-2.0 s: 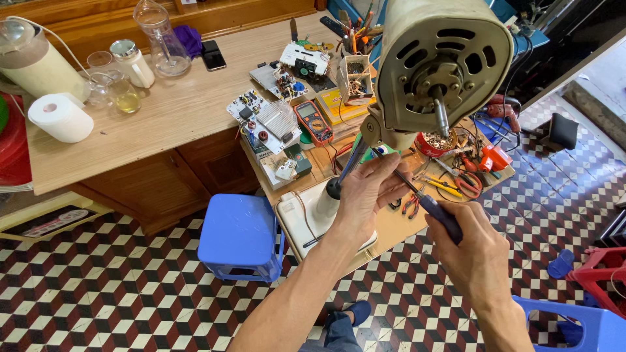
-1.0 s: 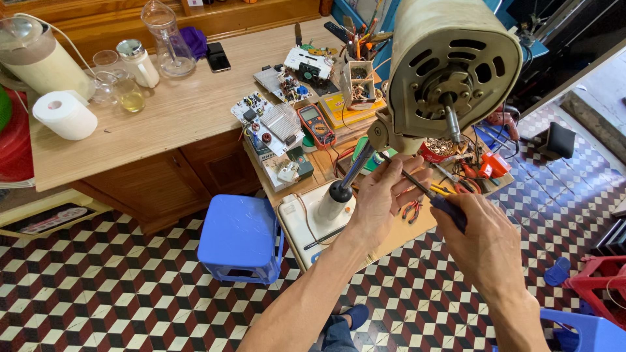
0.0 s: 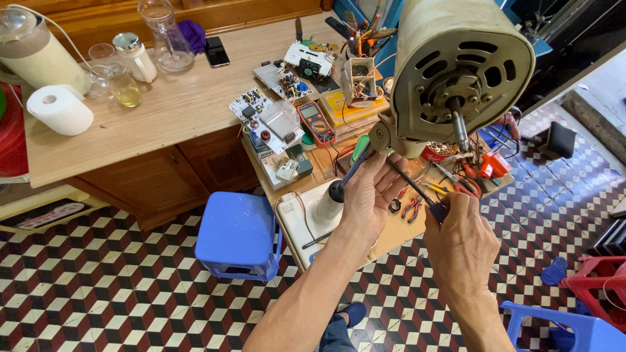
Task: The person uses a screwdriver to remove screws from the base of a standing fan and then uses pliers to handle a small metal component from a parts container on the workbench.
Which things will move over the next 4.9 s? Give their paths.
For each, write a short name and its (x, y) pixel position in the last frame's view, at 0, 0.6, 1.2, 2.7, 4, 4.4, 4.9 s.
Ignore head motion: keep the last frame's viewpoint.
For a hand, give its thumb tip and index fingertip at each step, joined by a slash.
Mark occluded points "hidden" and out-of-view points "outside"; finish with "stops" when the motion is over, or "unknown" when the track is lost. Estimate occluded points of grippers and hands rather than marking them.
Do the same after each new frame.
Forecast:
purple-handled screwdriver: (428, 200) (424, 235) (428, 203) (306, 122) (263, 130) stops
left hand: (382, 155)/(387, 152) (409, 197)/(420, 196) (419, 174)/(419, 177) (307, 195)/(311, 194) (298, 197)/(282, 200) (293, 216)/(283, 204) (296, 206)/(275, 210)
right hand: (427, 210)/(451, 203) (418, 252)/(423, 241) (427, 213)/(425, 201) (305, 164)/(295, 164) (279, 159)/(271, 164) (281, 158)/(271, 162) (283, 156)/(272, 163)

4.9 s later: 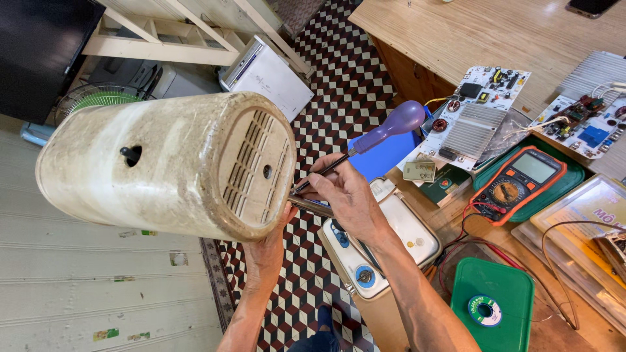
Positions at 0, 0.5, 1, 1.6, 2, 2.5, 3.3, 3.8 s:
purple-handled screwdriver: (366, 143) (367, 145) (363, 139) (364, 143) (348, 142) (357, 150) (356, 156) (361, 157)
left hand: (288, 212)/(275, 192) (292, 218)/(288, 201) (289, 218)/(282, 199) (294, 208)/(300, 197) (290, 210)/(297, 206) (297, 221)/(303, 208) (295, 211)/(297, 202) (291, 210)/(297, 207)
right hand: (317, 176)/(314, 169) (312, 177)/(309, 179) (304, 172)/(306, 180) (306, 179)/(301, 175) (381, 117)/(372, 101) (367, 134)/(374, 125) (365, 144)/(367, 131) (360, 137)/(370, 131)

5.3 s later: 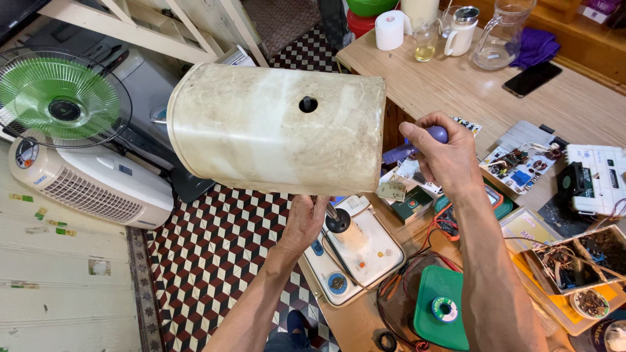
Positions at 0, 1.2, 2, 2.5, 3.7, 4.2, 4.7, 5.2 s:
purple-handled screwdriver: (403, 151) (407, 127) (394, 139) (385, 140) (384, 141) (390, 146) (393, 144) (451, 152)
left hand: (328, 188)/(329, 199) (323, 195)/(325, 184) (323, 183)/(322, 175) (318, 179)/(315, 164) (319, 179)/(317, 167) (322, 179)/(321, 169) (323, 180)/(322, 169) (325, 176)/(322, 163)
right hand: (407, 133)/(410, 134) (425, 108)/(410, 108) (431, 120)/(426, 103) (418, 119)/(420, 100) (412, 110)/(412, 102) (426, 116)/(419, 105) (425, 122)/(426, 107) (495, 131)/(477, 155)

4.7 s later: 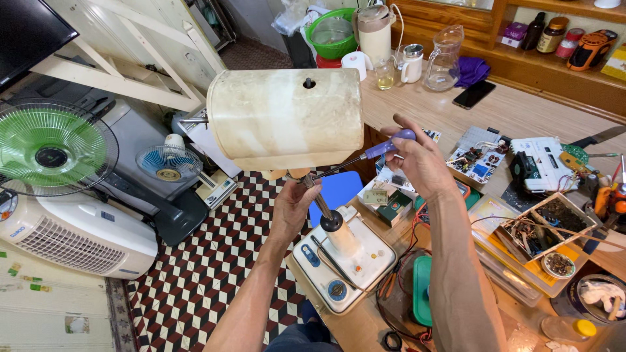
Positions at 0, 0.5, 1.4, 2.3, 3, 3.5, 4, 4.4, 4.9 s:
purple-handled screwdriver: (374, 152) (420, 155) outside outside outside outside outside outside outside
left hand: (317, 189)/(315, 181) (319, 186)/(315, 175) (338, 229)/(329, 213) outside outside outside outside outside outside
right hand: (396, 131)/(396, 120) (451, 133)/(441, 154) outside outside outside outside outside outside outside

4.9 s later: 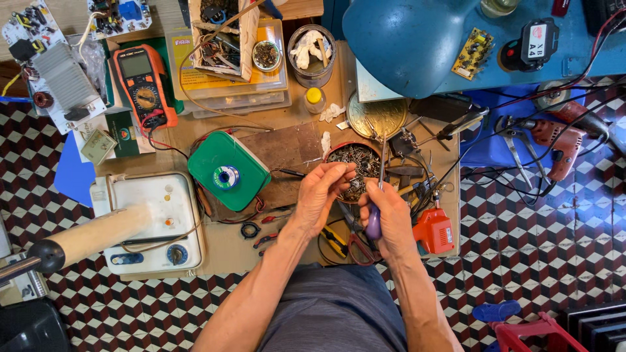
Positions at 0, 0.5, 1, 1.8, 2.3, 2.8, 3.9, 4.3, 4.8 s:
purple-handled screwdriver: (378, 194) (359, 240) (314, 234) (314, 234) (314, 234) (314, 234) hidden hidden hidden
red and black long-nose pliers: (267, 239) (267, 239) (267, 239) (336, 254) (353, 237) (341, 210) (362, 202) (360, 205) (347, 204)
small metal washer: (351, 170) (299, 170) (247, 215) (275, 208) (315, 187) (323, 174) (331, 164) (334, 167) (349, 178)
left hand: (338, 168)/(343, 166) (288, 168)/(295, 166) (230, 216)/(248, 212) (263, 212)/(274, 209) (303, 187)/(316, 184) (310, 179)/(320, 170) (320, 165)/(329, 165) (323, 164)/(333, 168) (337, 172)/(357, 179)
right hand: (373, 187)/(364, 184) (363, 249)/(363, 233) (279, 251)/(287, 260) (332, 248)/(325, 236) (339, 246)/(335, 242) (337, 221)/(327, 218) (360, 210)/(346, 204) (359, 213)/(343, 205) (349, 211)/(330, 214)

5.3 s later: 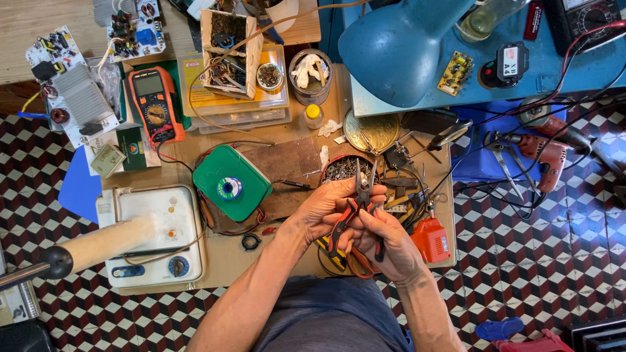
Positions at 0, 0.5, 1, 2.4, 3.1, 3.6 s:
red and black long-nose pliers: (361, 205) (358, 207) (355, 210) (345, 191) (346, 200) (390, 238)
left hand: (355, 176)/(377, 187) (353, 177)/(373, 188) (353, 191)/(371, 193) (349, 191)/(349, 182) (353, 202)/(349, 176) (394, 246)/(388, 233)
right hand: (368, 211)/(339, 214) (365, 214)/(340, 214) (358, 214)/(339, 214) (345, 228)/(361, 189) (355, 198)/(360, 192) (415, 237)/(417, 235)

